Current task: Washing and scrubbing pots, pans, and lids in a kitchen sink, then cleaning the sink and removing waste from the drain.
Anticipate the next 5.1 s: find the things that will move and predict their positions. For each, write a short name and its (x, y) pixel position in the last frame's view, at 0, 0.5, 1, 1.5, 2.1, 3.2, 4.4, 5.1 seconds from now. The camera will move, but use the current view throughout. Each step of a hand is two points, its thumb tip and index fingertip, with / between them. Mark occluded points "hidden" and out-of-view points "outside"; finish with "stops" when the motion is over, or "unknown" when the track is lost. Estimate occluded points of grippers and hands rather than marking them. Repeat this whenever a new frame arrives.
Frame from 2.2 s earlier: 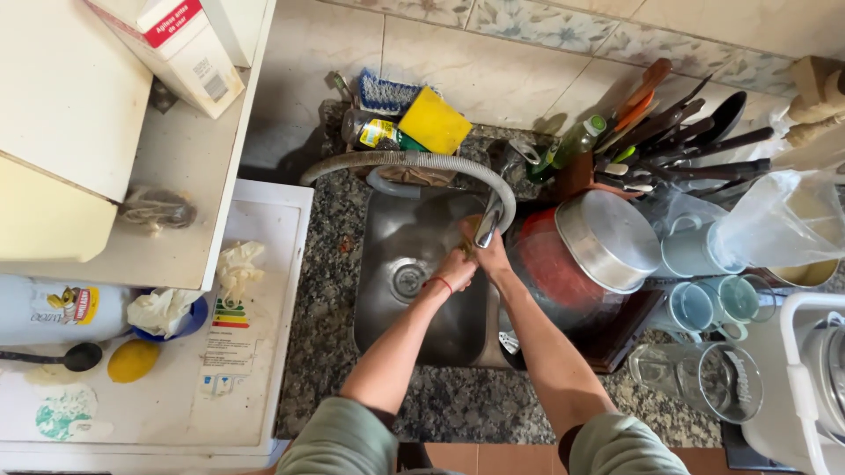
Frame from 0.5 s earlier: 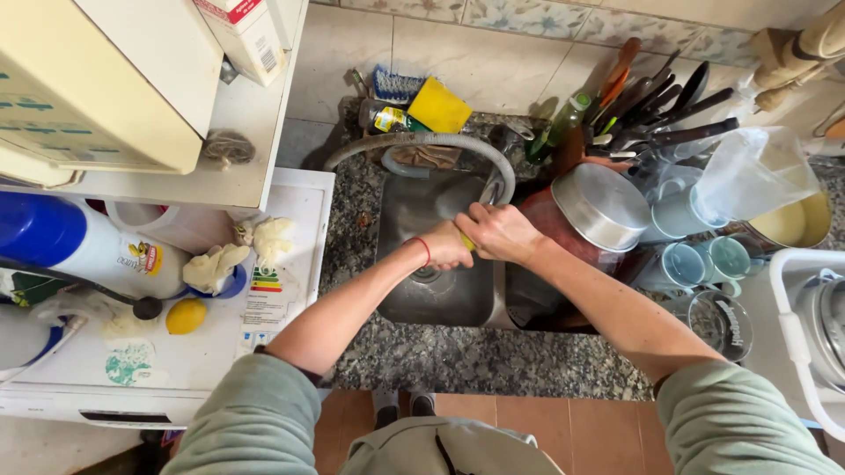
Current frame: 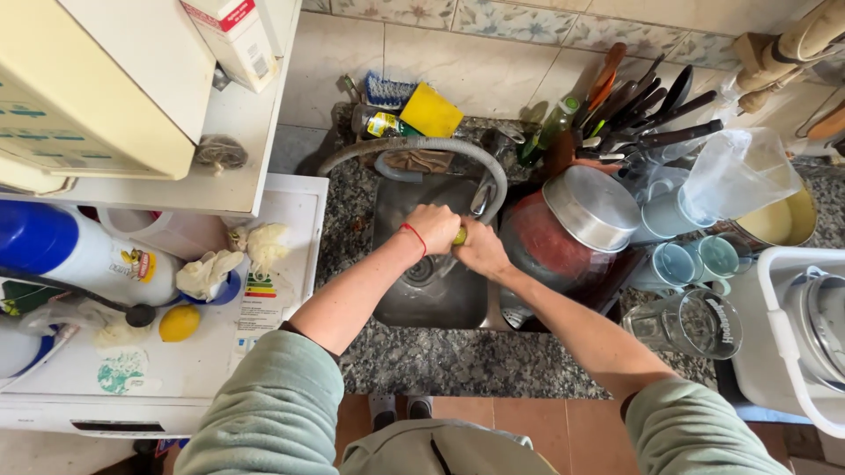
yellow-green cleaning cloth: (459, 235) (456, 234) (438, 242) (455, 243) (449, 259) (464, 277) (453, 315) (428, 268)
left hand: (444, 240)/(445, 233) (448, 252)/(438, 225) (442, 236)/(425, 241) (429, 235)/(433, 230) (436, 260)/(431, 258) (466, 275)/(474, 213) (424, 297)/(432, 295) (430, 324)/(412, 314)
right hand: (452, 244)/(455, 229) (472, 242)/(468, 211) (511, 195)/(508, 175) (485, 248)/(489, 237) (481, 240)/(478, 242) (460, 252)/(457, 254) (509, 308)/(494, 302) (482, 332)/(459, 324)

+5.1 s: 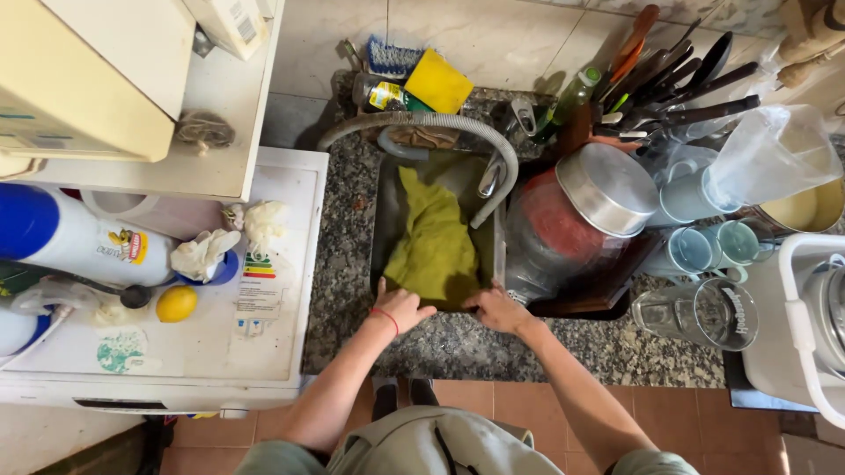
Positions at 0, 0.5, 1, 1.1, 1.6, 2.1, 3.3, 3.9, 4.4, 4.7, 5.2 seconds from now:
green dish soap bottle: (576, 96) (576, 96) (576, 96) (576, 96) (567, 102) (557, 143) (512, 197) (511, 216) (541, 225) (571, 187) (559, 94)
left hand: (435, 306)/(416, 295) (426, 289)/(421, 284) (461, 289)/(457, 281) (466, 296)/(463, 286) (437, 281)/(434, 273) (425, 251)/(423, 243) (425, 246)/(423, 240) (415, 243)/(418, 240) (419, 241)/(420, 240) (429, 243)/(429, 239) (439, 256)/(440, 253)
right hand: (488, 314)/(464, 306) (478, 257)/(468, 247) (549, 158)/(569, 143) (552, 131)/(570, 126) (550, 95)/(581, 85) (552, 150)/(503, 155) (502, 210)/(501, 204) (497, 222)/(491, 215) (529, 242)/(532, 213) (546, 202)/(556, 174) (544, 98)/(566, 68)

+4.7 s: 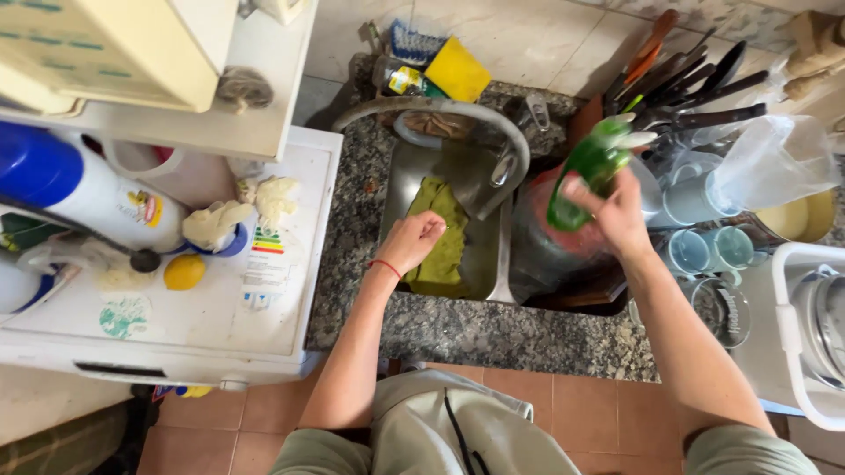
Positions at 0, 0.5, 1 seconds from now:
green dish soap bottle: (588, 177) (576, 90) (581, 93)
right hand: (562, 190)/(574, 163) (560, 94)/(585, 66) (560, 103)/(588, 92)

